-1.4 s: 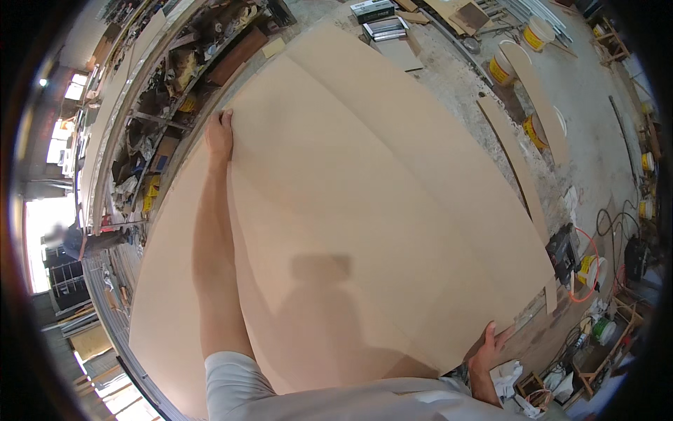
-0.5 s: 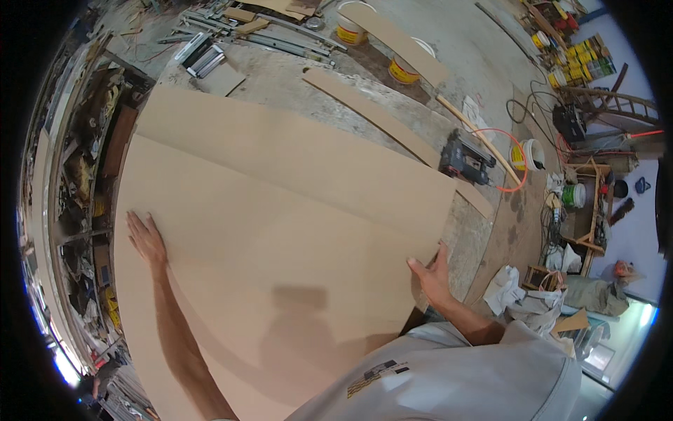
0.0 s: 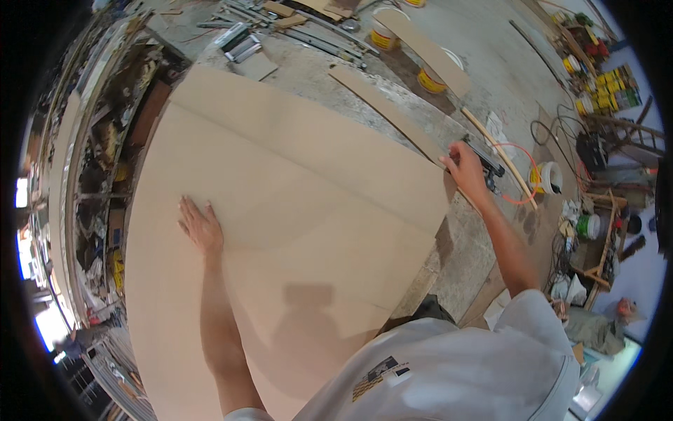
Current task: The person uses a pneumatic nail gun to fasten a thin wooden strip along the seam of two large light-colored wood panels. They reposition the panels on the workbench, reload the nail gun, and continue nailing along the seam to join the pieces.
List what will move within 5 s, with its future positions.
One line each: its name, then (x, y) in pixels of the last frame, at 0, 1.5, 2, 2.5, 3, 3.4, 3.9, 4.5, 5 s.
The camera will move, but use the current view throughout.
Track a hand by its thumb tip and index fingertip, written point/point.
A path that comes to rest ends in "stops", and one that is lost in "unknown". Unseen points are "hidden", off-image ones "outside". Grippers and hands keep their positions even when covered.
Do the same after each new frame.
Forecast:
thin wooden strip: (412, 133) (242, 236) (238, 239) (242, 250) (232, 268) (212, 269) stops
pneumatic nail gun with orange hose: (484, 163) (484, 163) (484, 163) (484, 163) (477, 161) (477, 151) (331, 52) (144, 155) (147, 156)
left hand: (206, 205)/(185, 197) (187, 218)/(172, 213) (199, 198)/(174, 198) (200, 201)/(174, 201) (186, 236)/(171, 220) (176, 175)/(156, 174) (178, 174)/(162, 172) (181, 178)/(167, 172) (182, 177)/(169, 170)
right hand: (442, 158)/(452, 150) (219, 232)/(215, 205) (217, 239)/(209, 210) (299, 293)/(291, 263) (480, 172)/(488, 159) (479, 159)/(488, 140) (328, 36)/(345, 49) (137, 150)/(141, 151) (138, 151)/(142, 153)

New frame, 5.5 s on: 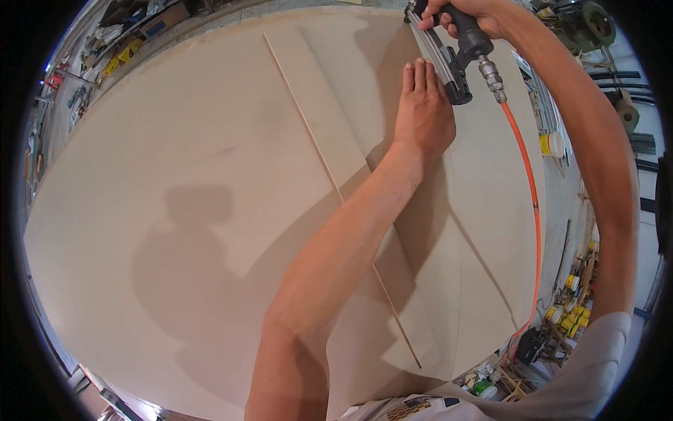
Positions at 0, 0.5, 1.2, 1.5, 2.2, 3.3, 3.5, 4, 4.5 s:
pneumatic nail gun with orange hose: (446, 37) (572, 129) (510, 260) (508, 258) (509, 259) (478, 372) (475, 372) (490, 375) (471, 388)
left hand: (444, 101)/(430, 70) (429, 98)/(423, 67) (449, 104)/(439, 66) (451, 102)/(440, 64) (452, 99)/(443, 61) (439, 54)/(412, 17) (457, 91)/(444, 53) (455, 347)/(467, 319) (430, 362)/(447, 343)
right hand: (428, 11)/(427, 20) (563, 124)/(544, 111) (487, 271)/(478, 255) (488, 271)/(480, 250) (485, 266)/(479, 255) (454, 390)/(457, 373) (455, 391)/(456, 379) (461, 385)/(463, 379) (449, 396)/(453, 384)

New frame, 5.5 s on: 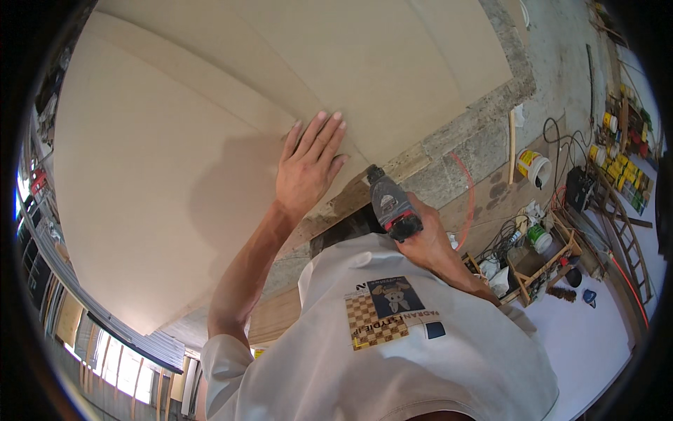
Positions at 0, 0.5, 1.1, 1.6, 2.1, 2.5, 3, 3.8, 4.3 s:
thin wooden strip: (195, 74) (195, 74) (199, 45) (206, 16) (212, 15) (208, 16) (210, 16) (210, 10) (216, 18)
pneumatic nail gun with orange hose: (392, 206) (428, 192) (410, 149) (405, 141) (401, 139) (400, 138) (399, 141) (400, 137) (375, 145)
left hand: (341, 158)/(343, 124) (342, 158)/(342, 125) (161, 5)/(135, 7) outside outside outside outside outside outside
right hand: (391, 224)/(394, 203) (416, 217)/(420, 203) (402, 180)/(408, 172) (396, 171)/(402, 166) (392, 167)/(396, 154) (391, 165)/(393, 144) (393, 171)/(396, 151) (393, 165)/(397, 147) (374, 179)/(373, 150)

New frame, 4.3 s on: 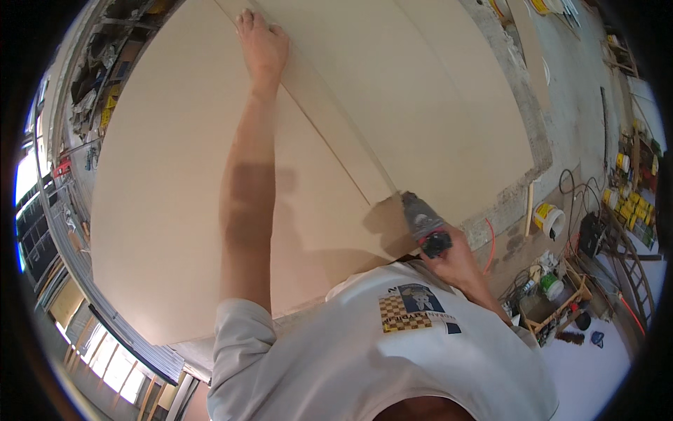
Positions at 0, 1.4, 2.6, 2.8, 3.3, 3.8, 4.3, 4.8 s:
thin wooden strip: (298, 86) (281, 59) (273, 57) stops
pneumatic nail gun with orange hose: (426, 225) (395, 221) (358, 36) outside outside outside outside outside
left hand: (270, 27)/(256, 12) outside (267, 33)/(248, 16) (276, 26)/(252, 10) (279, 32)/(258, 13) (278, 29)/(260, 12) (270, 23)/(255, 9) (262, 17)/(249, 4)
right hand: (422, 251)/(424, 228) (401, 248)/(404, 220) (342, 53)/(347, 53) outside outside stops

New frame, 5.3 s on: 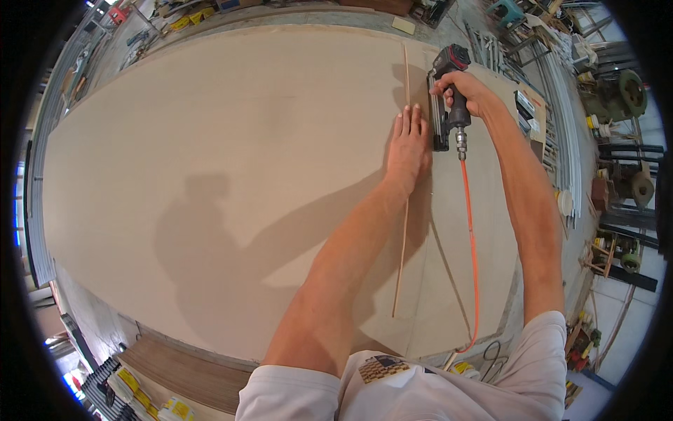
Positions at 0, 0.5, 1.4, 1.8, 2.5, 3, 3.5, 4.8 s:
left hand: (420, 139)/(420, 115) (422, 132)/(421, 108) (421, 117)/(418, 92) (420, 111)/(418, 86) (422, 103)/(420, 78) (425, 93)/(419, 72) (423, 90)/(418, 69) (419, 70)/(418, 52)
right hand: (440, 83)/(439, 82) (441, 84)/(442, 84) (440, 84)/(441, 86) (441, 87)/(437, 86) (442, 90)/(440, 90) (444, 91)/(440, 90) (445, 93)/(443, 92) (441, 99)/(441, 97)

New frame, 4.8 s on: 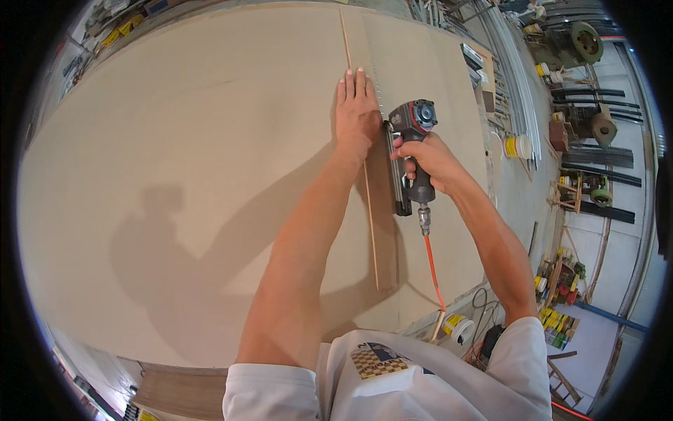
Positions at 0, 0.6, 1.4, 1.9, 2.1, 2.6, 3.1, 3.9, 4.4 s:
pneumatic nail gun with orange hose: (412, 145) (407, 148) (499, 265) (520, 235) (522, 232) (540, 231) (523, 248) (523, 253) (530, 250)
strip of metal nails: hidden hidden hidden hidden hidden hidden hidden (450, 68) (480, 105)
left hand: (368, 100)/(365, 76) (363, 92)/(361, 70) (346, 87)/(338, 64) (504, 244)/(502, 226) (505, 241)/(501, 232) (478, 156)/(473, 156) (451, 77)/(452, 74) (449, 80)/(445, 73) (482, 114)/(480, 108)
right hand: (399, 150)/(397, 144) (396, 154)/(394, 148) (496, 269)/(493, 257) (529, 231)/(518, 224) (531, 228)/(522, 222) (545, 226)/(539, 220) (529, 246)/(524, 240) (526, 250)/(522, 243) (532, 247)/(525, 240)

